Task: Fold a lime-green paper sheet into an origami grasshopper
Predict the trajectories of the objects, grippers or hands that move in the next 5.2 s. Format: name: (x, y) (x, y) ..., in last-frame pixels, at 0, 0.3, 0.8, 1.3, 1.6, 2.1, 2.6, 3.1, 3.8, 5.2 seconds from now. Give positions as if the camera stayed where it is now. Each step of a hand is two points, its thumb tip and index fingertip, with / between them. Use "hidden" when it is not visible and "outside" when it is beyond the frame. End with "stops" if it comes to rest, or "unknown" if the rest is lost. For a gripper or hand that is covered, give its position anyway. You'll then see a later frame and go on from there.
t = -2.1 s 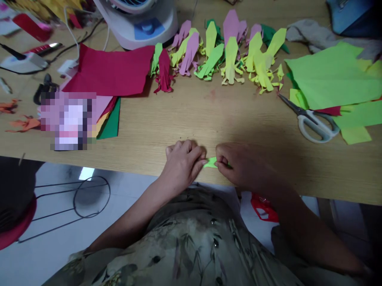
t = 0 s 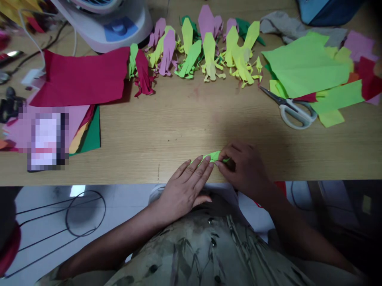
lime-green origami piece: (209, 158) (212, 159) (212, 158) (212, 158) (211, 158) (209, 160) (210, 158) (205, 175) (185, 178) (190, 177)
left hand: (214, 202)/(213, 166) (215, 197)/(214, 166) (214, 197)/(214, 166) (213, 195)/(214, 166) (212, 196)/(214, 166) (213, 199)/(213, 165) (214, 198)/(211, 165) (198, 198)/(208, 181) (198, 195)/(202, 201) (195, 172)/(180, 174)
right hand: (219, 162)/(220, 163) (233, 162)/(228, 161) (221, 180)/(215, 164) (218, 183)/(215, 163) (219, 182)/(217, 166) (219, 167)/(212, 157) (215, 174)/(210, 160) (209, 183)/(208, 170) (201, 186)/(193, 177) (188, 182)/(194, 181)

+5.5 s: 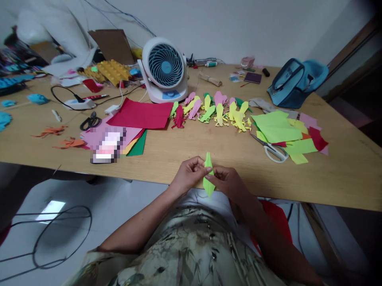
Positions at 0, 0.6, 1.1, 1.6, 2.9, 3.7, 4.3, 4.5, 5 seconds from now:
lime-green origami piece: (208, 175) (208, 179) (208, 181) (208, 184) (218, 167) (215, 165) (214, 164) (214, 164) (209, 152)
left hand: (216, 170)/(205, 171) (214, 168)/(200, 171) (214, 166)/(200, 169) (213, 164)/(200, 168) (222, 171)/(213, 170) (219, 168)/(209, 168) (221, 163)/(212, 163) (222, 164)/(214, 163) (212, 148)/(204, 152)
right hand: (206, 176)/(214, 184) (205, 180)/(212, 186) (204, 182)/(213, 187) (204, 185)/(213, 190) (214, 166)/(218, 174) (217, 163)/(219, 171) (215, 163)/(219, 163) (215, 162)/(219, 162) (209, 174)/(211, 179)

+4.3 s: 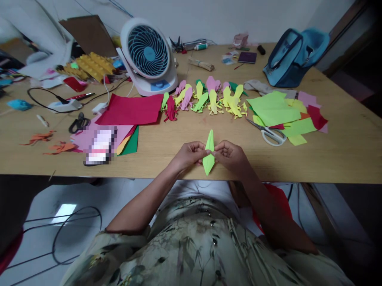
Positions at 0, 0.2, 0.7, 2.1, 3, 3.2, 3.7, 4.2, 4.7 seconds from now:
lime-green origami piece: (209, 154) (210, 154) (203, 142) (208, 161) (207, 162) (206, 163) (207, 161) (211, 155) (212, 154)
left hand: (216, 153)/(207, 154) (217, 154)/(209, 154) (205, 138)/(197, 144) (210, 161)/(209, 164) (210, 163)/(202, 167) (210, 162)/(201, 167) (208, 159)/(204, 162) (207, 158)/(206, 158) (209, 166)/(213, 160)
right hand: (210, 154)/(214, 153) (210, 152)/(215, 152) (205, 165)/(208, 169) (211, 155)/(215, 152) (206, 152)/(212, 157) (208, 146)/(212, 154) (212, 151)/(216, 152) (214, 151)/(218, 149) (220, 150)/(223, 146)

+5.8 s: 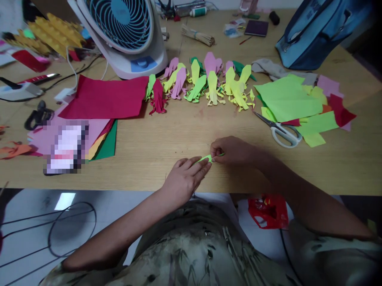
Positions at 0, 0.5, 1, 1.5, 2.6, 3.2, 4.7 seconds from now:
lime-green origami piece: (207, 159) (207, 158) (209, 157) (210, 157) (210, 157) (209, 156) (217, 169)
left hand: (203, 178)/(212, 165) (203, 177)/(214, 164) (205, 176)/(210, 163) (204, 175)/(211, 162) (207, 177)/(214, 162) (212, 181)/(211, 160) (223, 173)/(213, 164)
right hand: (216, 158)/(214, 160) (216, 158)/(215, 161) (220, 163)/(219, 169) (225, 170)/(214, 171) (229, 181)/(223, 166) (219, 178)/(214, 162) (213, 163)/(216, 163)

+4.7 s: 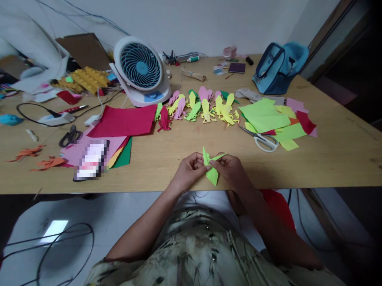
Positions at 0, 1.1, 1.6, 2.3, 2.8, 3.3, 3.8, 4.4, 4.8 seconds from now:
lime-green origami piece: (211, 167) (205, 160) (207, 162) (210, 161) (210, 158) (208, 163) (207, 162) stops
left hand: (215, 168)/(208, 164) (197, 161)/(194, 159) (197, 163)/(198, 161) (204, 161)/(202, 161) (199, 167)/(205, 163) (202, 161)/(194, 163) (206, 164)/(198, 167) (206, 162)/(198, 165) (210, 159)/(203, 160)
right hand: (208, 163)/(211, 164) (207, 163)/(207, 164) (208, 163)/(209, 163) (208, 162)/(211, 165) (209, 161)/(211, 163) (209, 164)/(210, 166) (208, 163)/(210, 168) (207, 162)/(205, 163) (206, 159)/(202, 159)

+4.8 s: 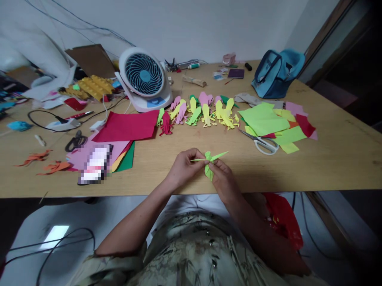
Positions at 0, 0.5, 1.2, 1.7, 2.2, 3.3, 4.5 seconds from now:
lime-green origami piece: (209, 163) (208, 163) (208, 162) (206, 161) (203, 160) (191, 155) (204, 160)
left hand: (211, 162)/(204, 163) (210, 159)/(207, 162) (204, 156)/(198, 162) (187, 146)/(195, 150) (207, 160)/(206, 159) (196, 155)/(195, 159) (203, 158)/(204, 157)

